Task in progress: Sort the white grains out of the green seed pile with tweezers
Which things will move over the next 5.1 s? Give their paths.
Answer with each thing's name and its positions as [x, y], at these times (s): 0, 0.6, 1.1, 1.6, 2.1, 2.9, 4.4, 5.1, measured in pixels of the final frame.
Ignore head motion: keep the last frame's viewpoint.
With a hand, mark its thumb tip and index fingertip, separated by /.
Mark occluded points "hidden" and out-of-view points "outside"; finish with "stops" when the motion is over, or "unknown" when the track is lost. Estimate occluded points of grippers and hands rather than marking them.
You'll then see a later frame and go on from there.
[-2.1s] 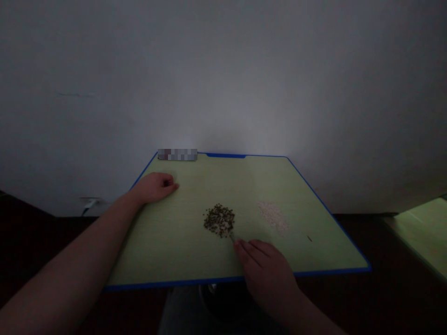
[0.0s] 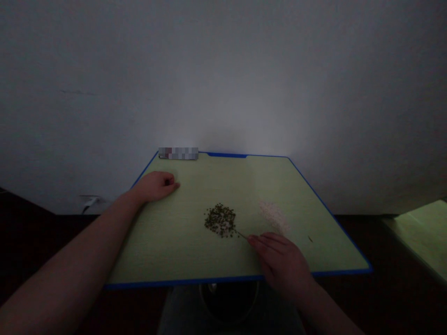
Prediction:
clear curved plastic sorting tool: [242, 235] [242, 235] [237, 235] [247, 229] [243, 225] [239, 241] [239, 250] [223, 256]
right hand: [263, 249]/[245, 238] [261, 248]/[242, 238] [256, 251]/[239, 240] [264, 244]/[248, 232] [258, 235]/[242, 226] [258, 250]/[239, 243] [264, 262]/[240, 252] [246, 260]/[224, 258]

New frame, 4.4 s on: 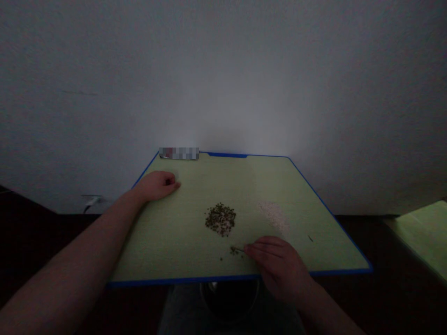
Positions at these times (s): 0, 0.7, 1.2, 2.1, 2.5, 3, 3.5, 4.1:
clear curved plastic sorting tool: [240, 249] [224, 255] [229, 253] [227, 266] [233, 244] [240, 246] [248, 226] [247, 216]
right hand: [264, 261]/[241, 251] [247, 259]/[225, 257] [245, 250]/[230, 247] [249, 278]/[229, 271] [243, 269]/[230, 254] [257, 271]/[238, 255] [262, 245]/[246, 232] [255, 231]/[243, 220]

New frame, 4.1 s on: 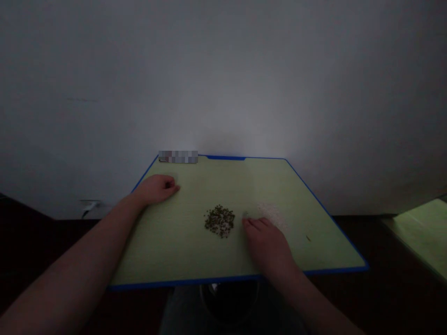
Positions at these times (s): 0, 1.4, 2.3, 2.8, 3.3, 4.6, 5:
clear curved plastic sorting tool: [245, 217] [239, 235] [239, 229] [234, 232] [236, 230] [245, 220] [241, 213]
right hand: [253, 230]/[242, 220] [254, 254]/[237, 242] [253, 246]/[237, 233] [249, 250]/[234, 237] [249, 247]/[235, 236] [254, 234]/[243, 223] [248, 226]/[237, 217]

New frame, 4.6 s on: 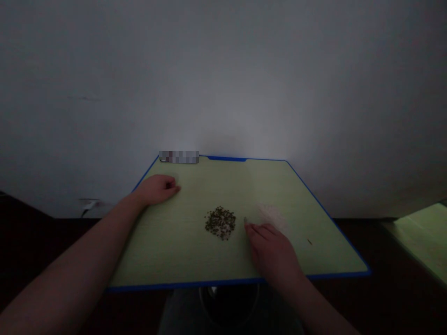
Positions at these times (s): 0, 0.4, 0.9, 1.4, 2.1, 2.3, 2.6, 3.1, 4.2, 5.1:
clear curved plastic sorting tool: [246, 222] [242, 215] [250, 191] [251, 210] [243, 227] [241, 223] [237, 227] [239, 232] [238, 232] [237, 236]
right hand: [254, 237]/[243, 226] [249, 228]/[238, 219] [258, 186]/[252, 188] [251, 205]/[247, 208] [259, 232]/[246, 229] [257, 230]/[242, 226] [253, 232]/[239, 230] [256, 236]/[242, 233] [254, 235]/[241, 234] [254, 241]/[241, 238]

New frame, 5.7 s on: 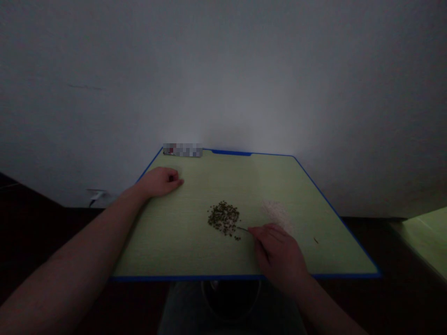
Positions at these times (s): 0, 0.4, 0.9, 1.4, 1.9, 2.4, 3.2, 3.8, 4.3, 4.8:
clear curved plastic sorting tool: [243, 229] [253, 223] [248, 227] [245, 231] [245, 221] [241, 228] [242, 217] [241, 211] [253, 205] [244, 211]
right hand: [258, 239]/[246, 233] [267, 239]/[256, 228] [265, 246]/[249, 233] [264, 249]/[248, 237] [257, 238]/[242, 227] [254, 247]/[239, 233] [254, 235]/[240, 222] [250, 227]/[237, 215] [261, 219]/[250, 208] [254, 225]/[241, 216]

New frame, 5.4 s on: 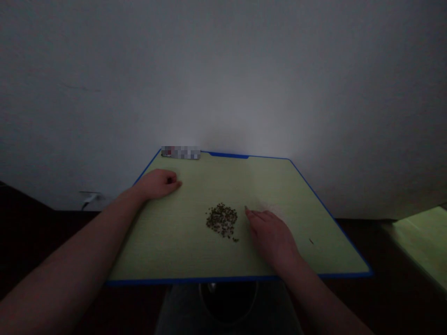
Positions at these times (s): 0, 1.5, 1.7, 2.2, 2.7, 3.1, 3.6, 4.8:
clear curved plastic sorting tool: [247, 209] [241, 197] [255, 203] [263, 174] [263, 191] [248, 218] [244, 230] [244, 229]
right hand: [257, 223]/[244, 212] [243, 191]/[237, 193] [256, 199]/[250, 201] [266, 172]/[263, 169] [271, 190]/[267, 188] [263, 221]/[252, 219] [258, 230]/[247, 231] [260, 232]/[247, 226]

